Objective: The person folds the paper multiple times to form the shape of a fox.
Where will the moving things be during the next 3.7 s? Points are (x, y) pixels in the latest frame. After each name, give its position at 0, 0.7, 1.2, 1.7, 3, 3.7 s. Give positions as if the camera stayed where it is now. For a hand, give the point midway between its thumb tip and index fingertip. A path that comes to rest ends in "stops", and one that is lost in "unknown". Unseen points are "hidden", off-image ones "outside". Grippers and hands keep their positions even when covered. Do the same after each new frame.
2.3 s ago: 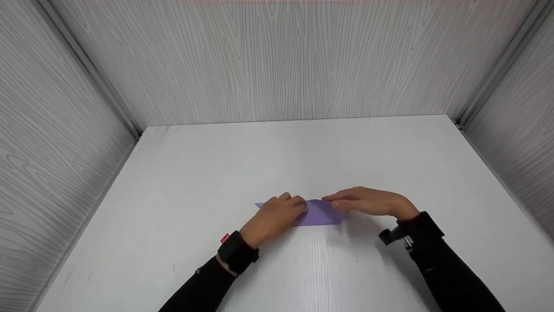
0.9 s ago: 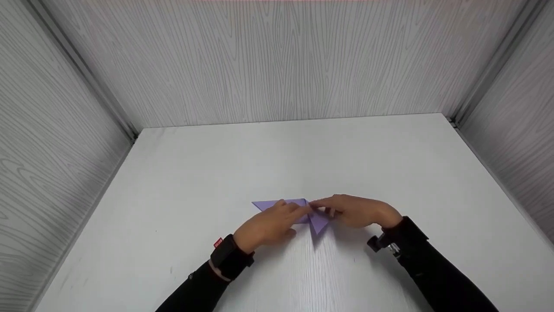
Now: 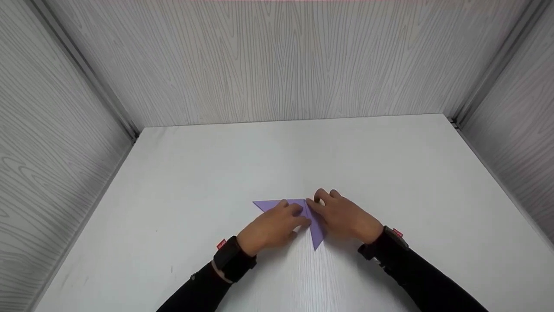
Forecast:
right hand: (311, 204) (309, 205) (310, 204) (312, 205) (325, 211) (332, 211)

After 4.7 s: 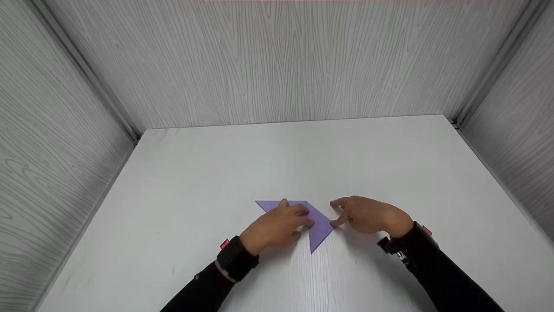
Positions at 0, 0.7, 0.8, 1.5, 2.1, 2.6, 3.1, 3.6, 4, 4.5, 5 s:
left hand: (302, 225) (300, 225) (301, 225) (301, 226) (282, 202) (268, 199) (275, 195) (293, 215) (296, 217) stops
right hand: (339, 215) (343, 222) (339, 223) (313, 208) stops

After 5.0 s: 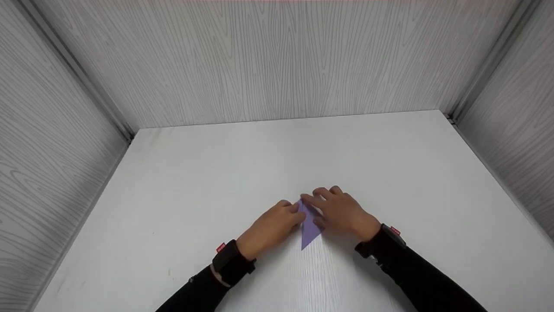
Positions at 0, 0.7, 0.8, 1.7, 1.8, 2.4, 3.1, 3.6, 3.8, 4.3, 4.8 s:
left hand: (295, 219) (296, 219) (296, 219) (291, 205) (292, 205) (289, 208) (282, 215) (272, 222) (272, 222) (266, 223) (279, 208)

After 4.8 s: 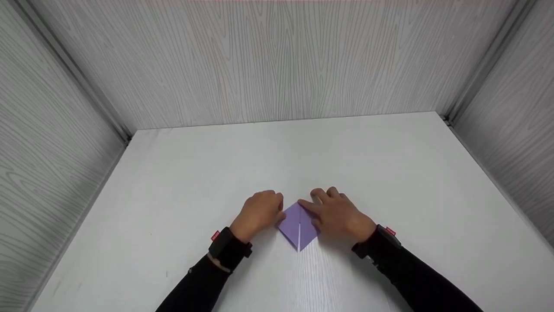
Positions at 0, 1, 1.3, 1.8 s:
purple origami paper: (299, 224) (305, 222) (309, 217) (309, 207)
left hand: (277, 209) (286, 209) (286, 203) (290, 194)
right hand: (303, 206) (306, 197) (306, 192) (308, 188)

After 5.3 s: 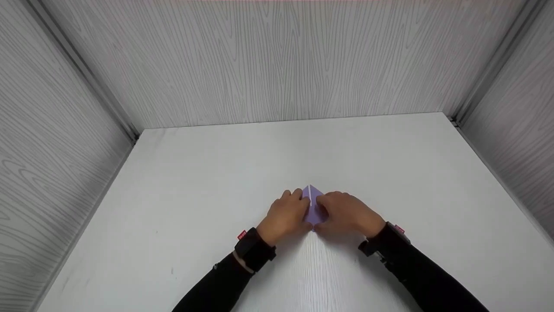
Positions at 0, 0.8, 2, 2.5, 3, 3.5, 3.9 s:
right hand: (318, 216) (317, 221) (321, 219) (324, 216) (332, 207) (334, 203) (340, 198)

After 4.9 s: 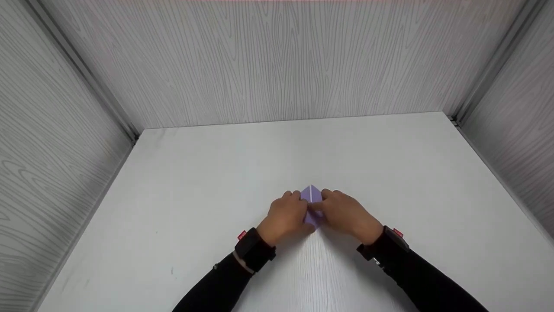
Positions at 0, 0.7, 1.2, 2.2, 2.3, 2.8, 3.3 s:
left hand: (303, 216) (304, 222) (296, 217) (293, 212) (291, 212) (284, 206) (277, 202)

